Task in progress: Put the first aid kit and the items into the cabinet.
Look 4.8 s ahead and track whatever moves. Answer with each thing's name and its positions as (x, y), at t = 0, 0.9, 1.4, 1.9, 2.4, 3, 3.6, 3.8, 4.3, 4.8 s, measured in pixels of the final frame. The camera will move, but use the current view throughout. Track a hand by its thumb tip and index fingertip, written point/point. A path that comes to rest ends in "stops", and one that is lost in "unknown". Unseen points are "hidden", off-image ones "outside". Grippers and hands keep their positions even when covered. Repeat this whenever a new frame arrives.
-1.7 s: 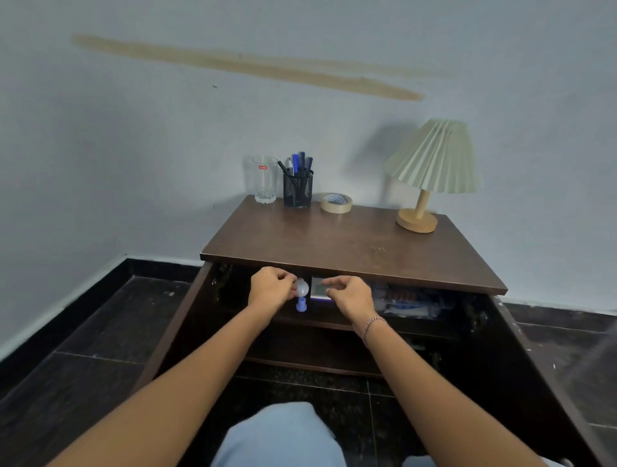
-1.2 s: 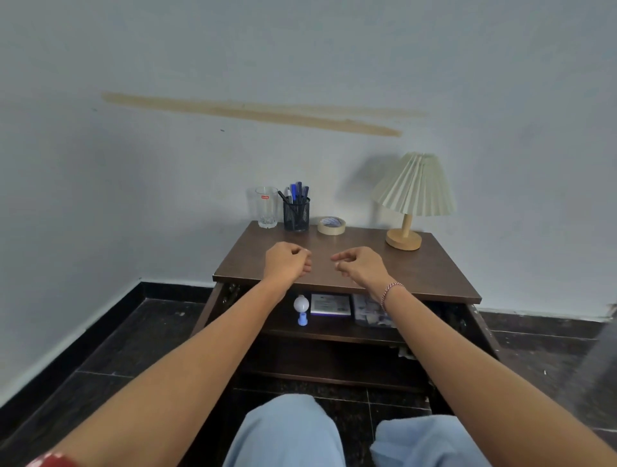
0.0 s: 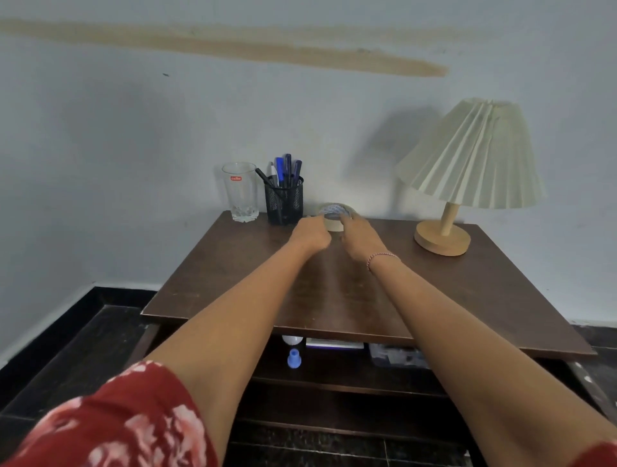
roll of beige tape: (335, 216) (331, 233) (319, 265) (278, 335) (245, 378) (240, 383) (252, 354) (256, 349) (255, 349) (254, 338)
left hand: (319, 233)/(319, 215) (320, 246)/(322, 240) (311, 288)/(308, 277) (261, 374)/(257, 356) (220, 421)/(219, 399) (225, 411)/(225, 401) (233, 374)/(241, 367) (242, 369)/(245, 363) (239, 408)/(241, 360) (242, 391)/(247, 347)
right hand: (346, 232)/(342, 214) (343, 250)/(345, 239) (335, 292)/(336, 275) (291, 382)/(297, 358) (269, 407)/(267, 387) (253, 433)/(244, 405) (263, 401)/(254, 370) (261, 397)/(252, 367) (271, 409)/(257, 364) (264, 379)/(257, 347)

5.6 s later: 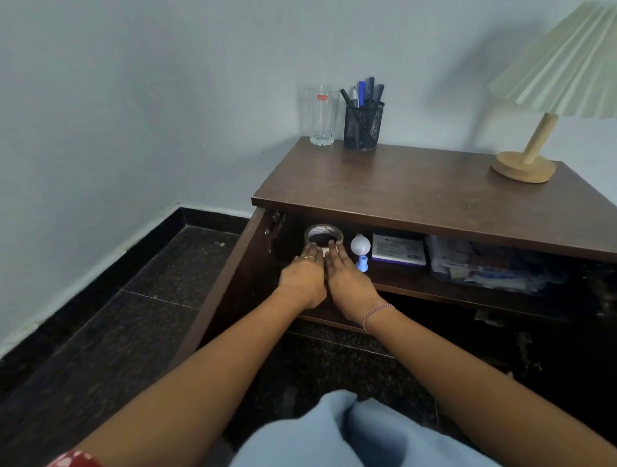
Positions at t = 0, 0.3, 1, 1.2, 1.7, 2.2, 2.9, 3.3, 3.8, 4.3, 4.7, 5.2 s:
dark brown cabinet door: (236, 294) (236, 294) (236, 294) (236, 294) (236, 294) (250, 402) (268, 403) (295, 372) (312, 335) (331, 320) (335, 302) (340, 288)
dark brown cabinet door: (588, 371) (588, 371) (588, 371) (588, 371) (588, 371) outside (605, 420) (572, 396) (541, 359) (529, 351) (520, 339) (513, 321)
left hand: (322, 276)/(319, 239) (324, 270)/(318, 228) (314, 273)/(301, 217) (299, 282)/(285, 223) (262, 302)/(252, 252) (279, 301)/(263, 255) (291, 296)/(278, 257) (309, 290)/(286, 248) (340, 289)/(296, 304) (368, 303)/(375, 325) (381, 300)/(395, 314) (393, 282)/(403, 290)
right hand: (334, 274)/(326, 243) (334, 268)/(329, 232) (418, 286)/(432, 232) (499, 302)/(522, 250) outside outside outside outside (528, 332)/(566, 365) (507, 350)/(487, 359) (472, 328)/(454, 340) (450, 294)/(439, 306)

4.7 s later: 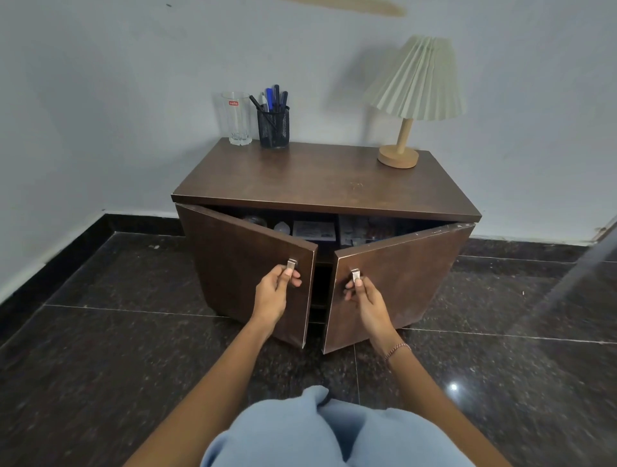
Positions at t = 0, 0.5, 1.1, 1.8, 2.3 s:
dark brown cabinet door: (248, 272) (254, 263) (254, 256) stops
dark brown cabinet door: (395, 284) (389, 269) (389, 263) stops
left hand: (289, 268)/(300, 277) (300, 254)/(308, 259) (302, 242)/(310, 246) (303, 240)/(311, 244) (301, 236)/(298, 234)
right hand: (357, 279)/(344, 290) (344, 258)/(335, 268) (340, 243)/(330, 250) (341, 239)/(330, 245) (344, 243)/(345, 239)

